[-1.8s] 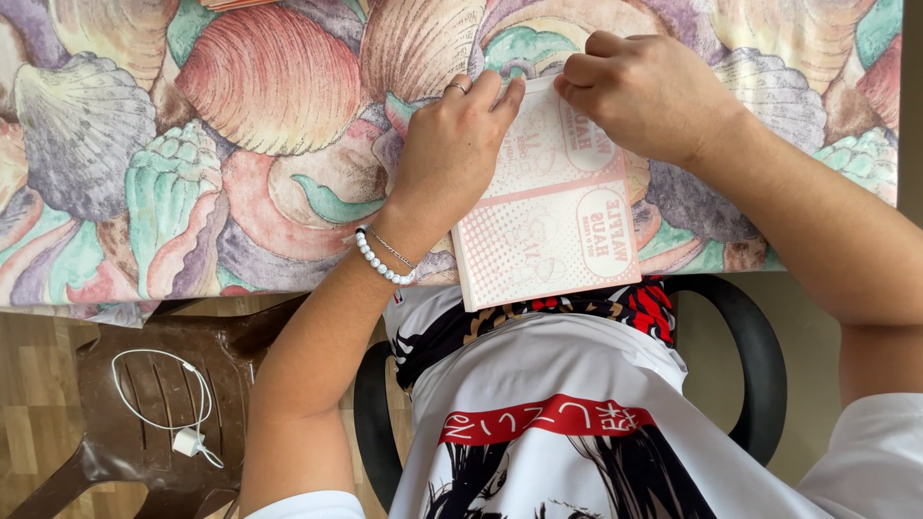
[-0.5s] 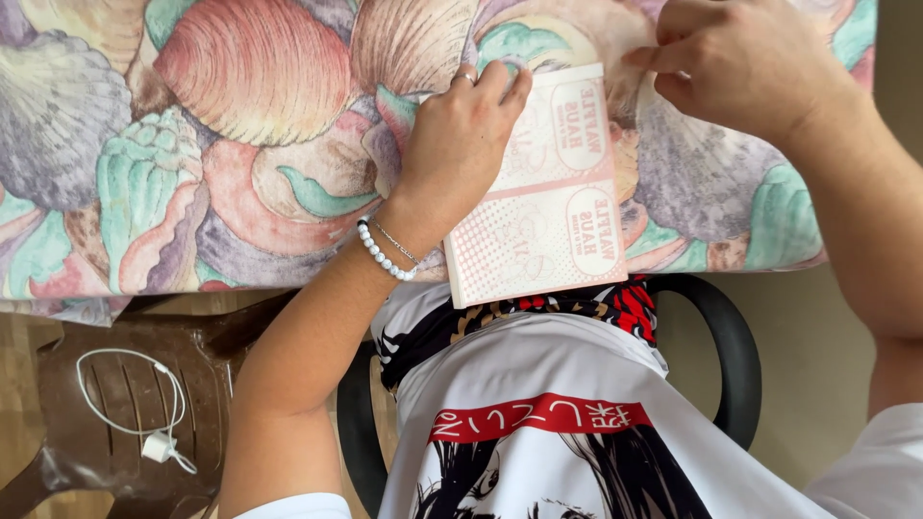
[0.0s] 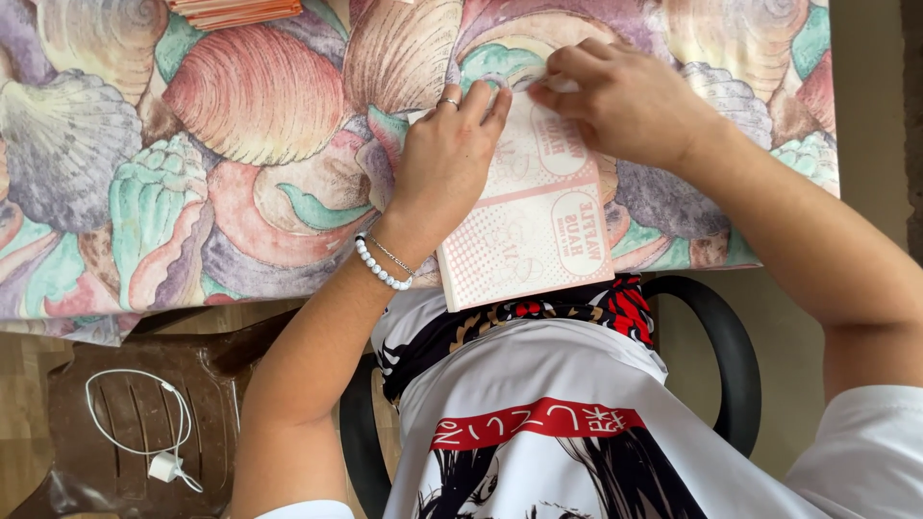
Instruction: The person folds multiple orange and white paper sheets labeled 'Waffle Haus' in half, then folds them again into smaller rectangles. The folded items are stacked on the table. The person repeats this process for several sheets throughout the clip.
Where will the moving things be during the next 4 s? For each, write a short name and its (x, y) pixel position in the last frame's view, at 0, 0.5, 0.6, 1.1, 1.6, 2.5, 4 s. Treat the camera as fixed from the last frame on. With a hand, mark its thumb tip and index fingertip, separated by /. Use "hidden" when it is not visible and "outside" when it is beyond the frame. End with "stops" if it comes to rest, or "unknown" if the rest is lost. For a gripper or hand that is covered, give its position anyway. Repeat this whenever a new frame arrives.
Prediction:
orange and white Waffle Haus paper sheet: (516, 198) (509, 207) (512, 203) (545, 197) (575, 183) (546, 185) (552, 186)
left hand: (469, 128)/(504, 92) (467, 116)/(494, 95) (470, 117)/(493, 90) (520, 145)/(482, 83) (465, 219)/(456, 189) (439, 180)/(444, 155) (480, 267)/(475, 245)
right hand: (567, 107)/(534, 95) (661, 64)/(612, 67) (650, 85)/(618, 60) (567, 180)/(582, 141) (598, 150)/(644, 125) (601, 129)/(589, 136) (502, 249)/(511, 243)

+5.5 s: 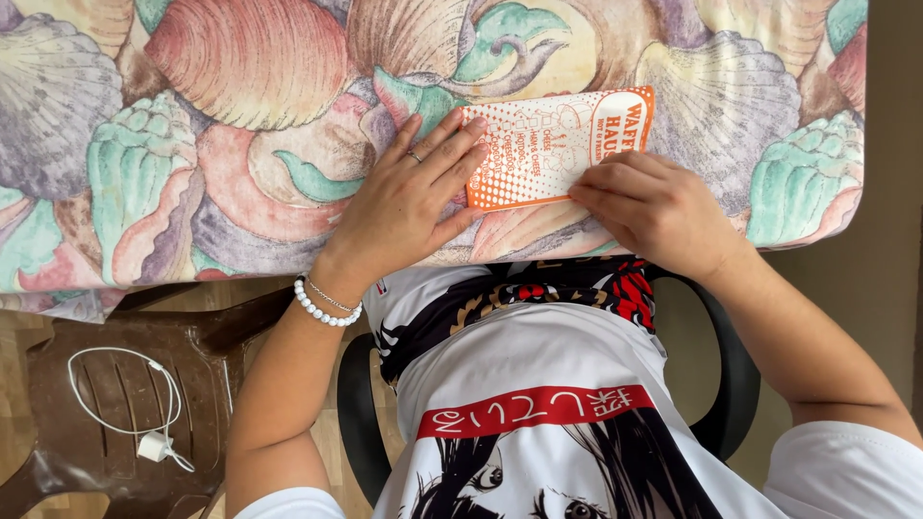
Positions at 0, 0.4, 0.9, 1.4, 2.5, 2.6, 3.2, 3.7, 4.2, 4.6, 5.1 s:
left hand: (485, 214)/(490, 152) (479, 213)/(483, 152) (477, 210)/(483, 152) (434, 129)/(436, 91) (460, 108)/(457, 101) (457, 108)/(459, 108) (461, 199)/(481, 148) (489, 210)/(483, 142) (482, 207)/(482, 143) (481, 211)/(480, 142) (485, 210)/(478, 134)
right hand: (582, 195)/(580, 199) (603, 195)/(600, 192) (553, 210)/(538, 197) (481, 240)/(480, 209) (481, 238)/(480, 210) (479, 241)/(477, 208) (478, 243)/(480, 210) (577, 202)/(546, 196) (587, 199)/(565, 194) (578, 200)/(564, 199) (506, 171)/(489, 117)

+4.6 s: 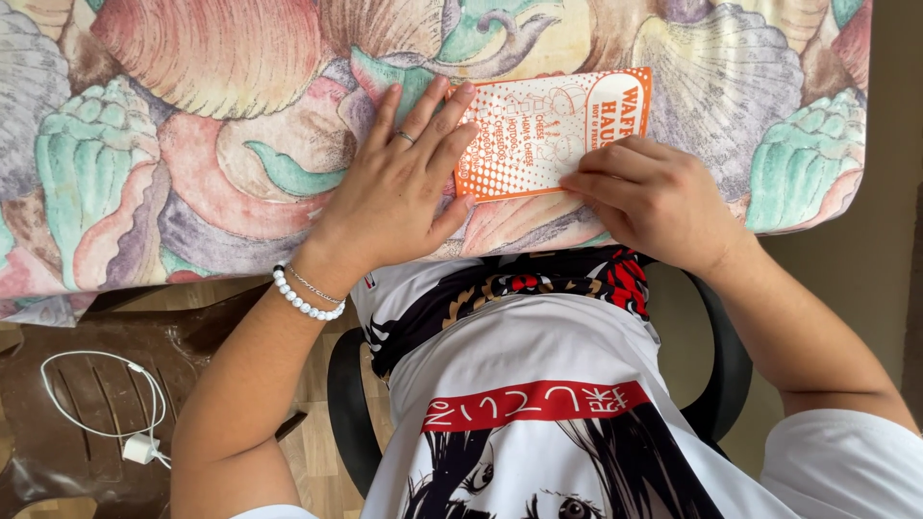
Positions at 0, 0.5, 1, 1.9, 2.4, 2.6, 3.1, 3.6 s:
orange and white Waffle Haus paper sheet: (551, 136) (542, 137) (544, 141) (541, 147) (540, 161) (535, 164) (531, 147) (508, 74)
left hand: (477, 198)/(476, 124) (482, 196)/(473, 115) (479, 201)/(476, 125) (465, 204)/(471, 139) (472, 229)/(469, 156) (466, 228)/(468, 156) (476, 162)/(469, 101) (437, 128)/(435, 84)
right hand: (580, 185)/(565, 183) (503, 154)/(484, 96) (502, 152)/(488, 93) (606, 187)/(583, 167) (482, 181)/(484, 120) (534, 155)/(534, 124) (557, 154)/(561, 111) (500, 168)/(488, 149)

